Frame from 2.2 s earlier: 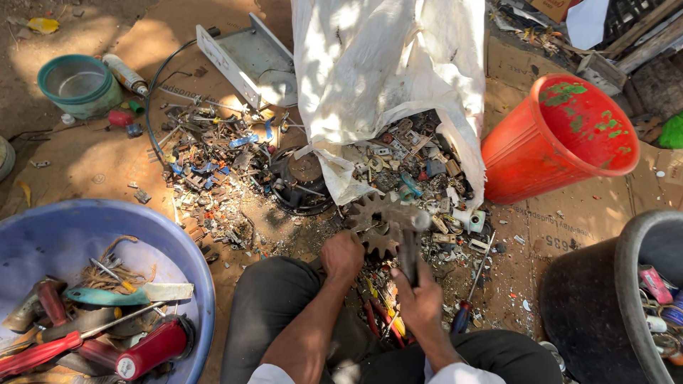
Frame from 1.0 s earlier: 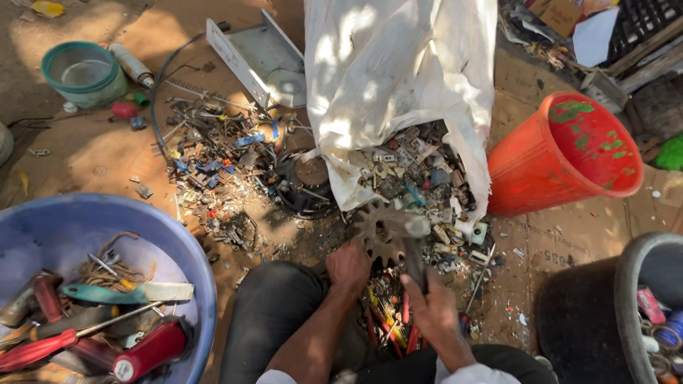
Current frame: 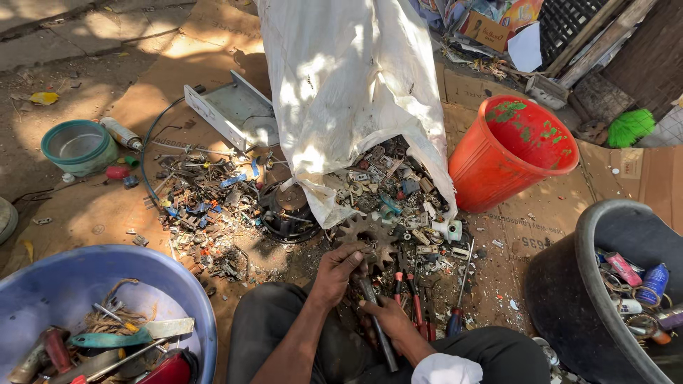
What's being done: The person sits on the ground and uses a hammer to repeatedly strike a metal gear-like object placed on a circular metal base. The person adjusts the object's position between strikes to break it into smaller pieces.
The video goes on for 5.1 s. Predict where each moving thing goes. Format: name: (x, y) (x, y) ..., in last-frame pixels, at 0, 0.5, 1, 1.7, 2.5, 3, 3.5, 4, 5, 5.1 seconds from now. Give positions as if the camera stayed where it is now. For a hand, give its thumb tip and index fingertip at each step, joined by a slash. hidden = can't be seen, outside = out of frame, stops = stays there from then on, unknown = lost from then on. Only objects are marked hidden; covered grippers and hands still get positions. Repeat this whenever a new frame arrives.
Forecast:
metal hammer with dark handle: (369, 299) (386, 289) (367, 253) (384, 250) (375, 276) (382, 266) (382, 266) (382, 266) (386, 247) (410, 247)
small metal ring-shaped scrap part: (362, 256) (341, 257) hidden hidden (363, 252) (383, 264) (384, 260) (347, 251) (334, 241) (333, 244)
left hand: (359, 253)/(368, 248) (335, 255)/(339, 250) (333, 262)/(333, 259) (336, 261)/(334, 259) (358, 251)/(363, 250) (375, 260)/(376, 258) (378, 261)/(379, 258) (347, 251)/(347, 254) (330, 248)/(330, 249) (331, 248)/(332, 250)
right hand: (360, 301)/(364, 309) (377, 293)/(378, 299) (366, 271)/(377, 263) (383, 265)/(395, 257) (378, 276)/(385, 269) (396, 267)/(393, 258) (390, 266)/(386, 257) (390, 270)/(396, 265) (379, 261)/(382, 257) (399, 263)/(395, 253)

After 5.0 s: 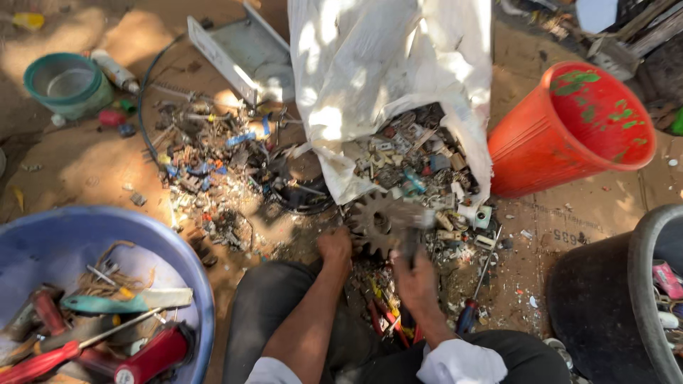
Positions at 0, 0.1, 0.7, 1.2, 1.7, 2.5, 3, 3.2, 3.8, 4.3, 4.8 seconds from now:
metal hammer with dark handle: (409, 245) (440, 256) (437, 281) (492, 304) (399, 263) (398, 268) stops
small metal ring-shaped scrap part: (347, 224) (346, 227) (345, 228) (345, 230) (351, 227) (392, 280) (399, 307) (403, 307) (365, 267) (404, 298) (408, 301)
left hand: (342, 232)/(341, 231) (344, 232)/(344, 233) (341, 232)/(342, 235) (342, 233)/(344, 236) (347, 228)/(349, 234) (395, 285)/(390, 284) (395, 295)/(396, 295) (399, 303)/(401, 301) (363, 272)/(362, 266) (400, 303)/(399, 294) (397, 296)/(403, 288)
right hand: (397, 258)/(400, 252) (422, 268)/(418, 254) (406, 273)/(403, 264) (429, 282)/(422, 266) (394, 257)/(394, 266) (416, 296)/(409, 286) (410, 316)/(402, 312) (414, 314)/(410, 316) (481, 316)/(479, 313) (411, 302)/(404, 296) (421, 309)/(416, 309)

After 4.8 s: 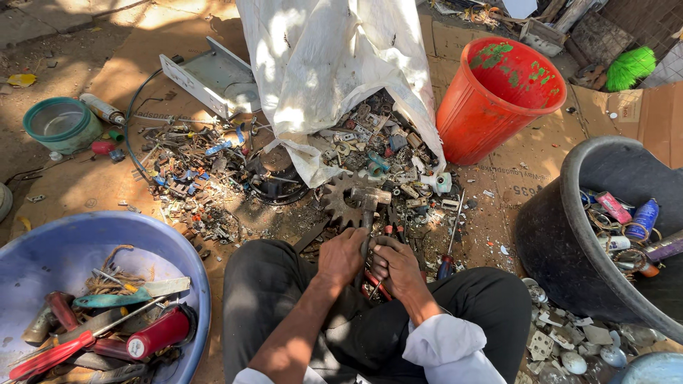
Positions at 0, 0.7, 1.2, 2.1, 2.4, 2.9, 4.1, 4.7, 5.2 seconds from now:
metal hammer with dark handle: (366, 224) (363, 225) (362, 222) (342, 203) (354, 191) (353, 188) (339, 209) (294, 198) (294, 198)
small metal ring-shaped scrap part: (368, 243) (330, 212) (326, 210) (324, 207) (324, 211) (323, 211) hidden hidden hidden
left hand: (359, 242)/(363, 235) (332, 215)/(330, 214) (327, 217)/(326, 217) (323, 216)/(325, 218) (324, 215)/(324, 217) (323, 215)/(324, 217) (265, 187)/(273, 189) (279, 166)/(280, 176) (275, 166)/(279, 175)
right hand: (378, 246)/(374, 247) (357, 234)/(362, 236) (356, 235)/(362, 240) (352, 233)/(360, 218) (356, 221)/(370, 200) (355, 222)/(368, 200) (352, 223)/(356, 210) (318, 199)/(319, 198) (319, 206)/(318, 204)

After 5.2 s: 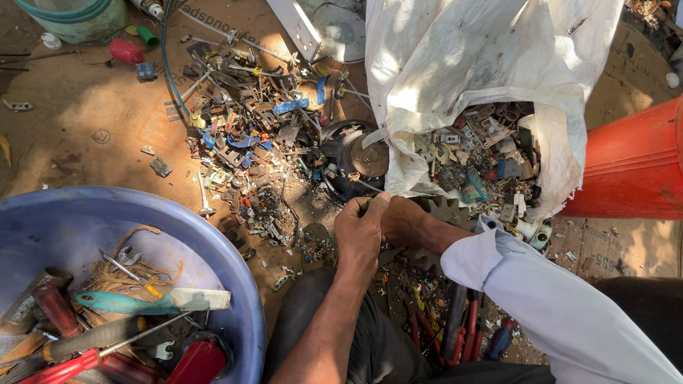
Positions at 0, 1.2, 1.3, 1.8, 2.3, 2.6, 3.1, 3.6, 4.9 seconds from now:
left hand: (384, 197)/(383, 208) (375, 193)/(376, 200) (374, 193)/(376, 201) (352, 188)/(354, 199) (296, 193)/(319, 195) (298, 192)/(320, 195) (296, 193)/(319, 195) (299, 193)/(321, 196) (444, 307)/(445, 307)
right hand: (392, 233)/(391, 230) (388, 224)/(381, 216) (388, 225)/(382, 219) (391, 218)/(386, 213) (386, 220)/(390, 206) (378, 222)/(387, 212) (389, 229)/(391, 229) (392, 227)/(392, 224) (428, 321)/(423, 313)

